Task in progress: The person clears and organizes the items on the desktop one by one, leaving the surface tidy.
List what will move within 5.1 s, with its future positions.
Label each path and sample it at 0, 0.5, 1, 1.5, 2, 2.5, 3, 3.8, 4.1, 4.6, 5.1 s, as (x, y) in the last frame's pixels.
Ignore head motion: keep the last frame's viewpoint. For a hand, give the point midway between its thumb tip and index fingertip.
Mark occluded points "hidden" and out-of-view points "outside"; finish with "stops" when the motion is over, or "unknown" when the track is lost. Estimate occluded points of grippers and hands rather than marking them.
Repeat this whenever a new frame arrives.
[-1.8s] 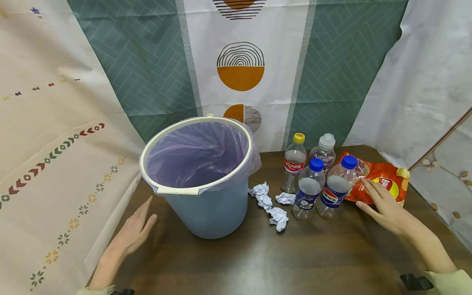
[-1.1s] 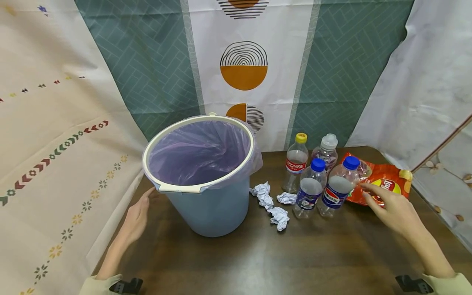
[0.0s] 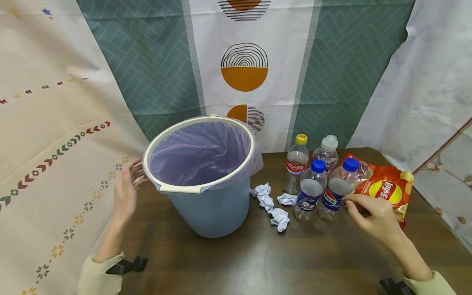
crumpled white paper ball: (280, 219) (280, 219) (280, 219) (280, 219) (280, 219) (277, 221) (275, 224) (275, 211) (274, 207) (273, 201) (278, 195)
left hand: (130, 162) (140, 154) (142, 150) stops
right hand: (344, 203) (308, 216) (281, 226) (271, 222) (271, 223) (269, 222) (267, 227) (266, 211) (266, 209) (265, 200) (267, 193)

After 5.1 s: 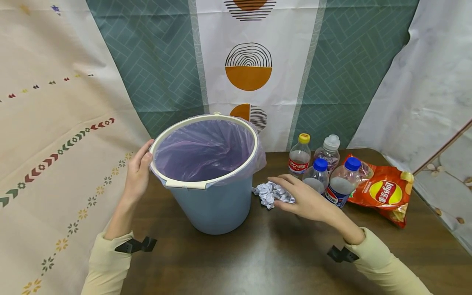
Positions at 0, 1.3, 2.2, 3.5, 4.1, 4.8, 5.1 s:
crumpled white paper ball: (281, 193) (287, 166) (280, 151) (250, 141) hidden hidden hidden
right hand: (270, 190) (278, 166) (271, 149) (243, 142) (231, 142) (261, 138) (268, 153)

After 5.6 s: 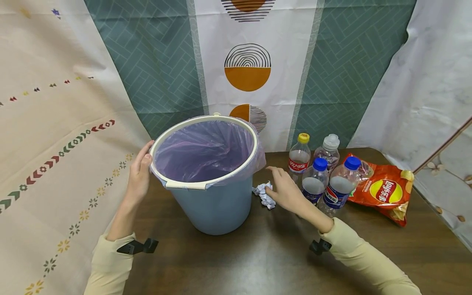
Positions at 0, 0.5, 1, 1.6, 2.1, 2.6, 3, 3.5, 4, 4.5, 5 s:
crumpled white paper ball: (268, 201) (268, 201) (267, 204) (265, 197) (268, 190) (269, 184) (270, 180) (274, 170) (279, 158) (279, 146) (269, 136)
right hand: (264, 178) (261, 197) (266, 209) (262, 201) (263, 190) (264, 185) (264, 182) (265, 172) (271, 158) (270, 146) (263, 135)

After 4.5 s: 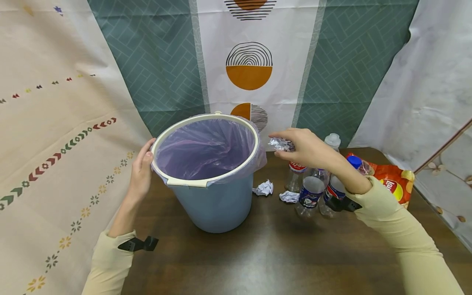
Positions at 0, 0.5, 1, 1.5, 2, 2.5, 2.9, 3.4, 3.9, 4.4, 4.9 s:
crumpled white paper ball: (280, 144) (271, 134) (262, 131) (250, 132) hidden hidden hidden hidden hidden hidden hidden
right hand: (271, 145) (264, 134) (252, 133) (241, 133) (232, 134) (249, 129) (262, 135) (263, 152) (261, 166) (260, 178) (260, 185)

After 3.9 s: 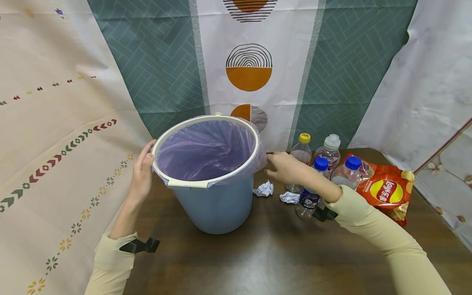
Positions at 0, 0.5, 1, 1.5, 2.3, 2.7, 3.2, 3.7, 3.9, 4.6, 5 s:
crumpled white paper ball: (264, 189) (264, 189) (264, 189) (264, 189) (257, 192) (257, 191) (257, 190) (259, 188) (260, 186) (267, 177) (272, 169)
right hand: (262, 167) (261, 179) (261, 186) (257, 189) (259, 193) (259, 191) (260, 190) (262, 189) (264, 187) (269, 176) (273, 168)

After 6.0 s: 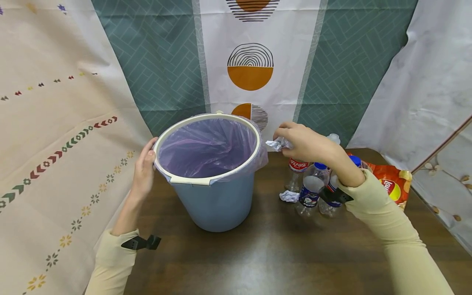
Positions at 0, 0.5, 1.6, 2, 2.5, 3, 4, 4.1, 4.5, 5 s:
crumpled white paper ball: (278, 144) (269, 134) (253, 133) (244, 135) hidden hidden hidden hidden hidden hidden
right hand: (278, 146) (267, 137) (251, 135) (242, 135) (237, 137) (253, 132) (272, 164) (272, 167) (272, 177) (276, 192)

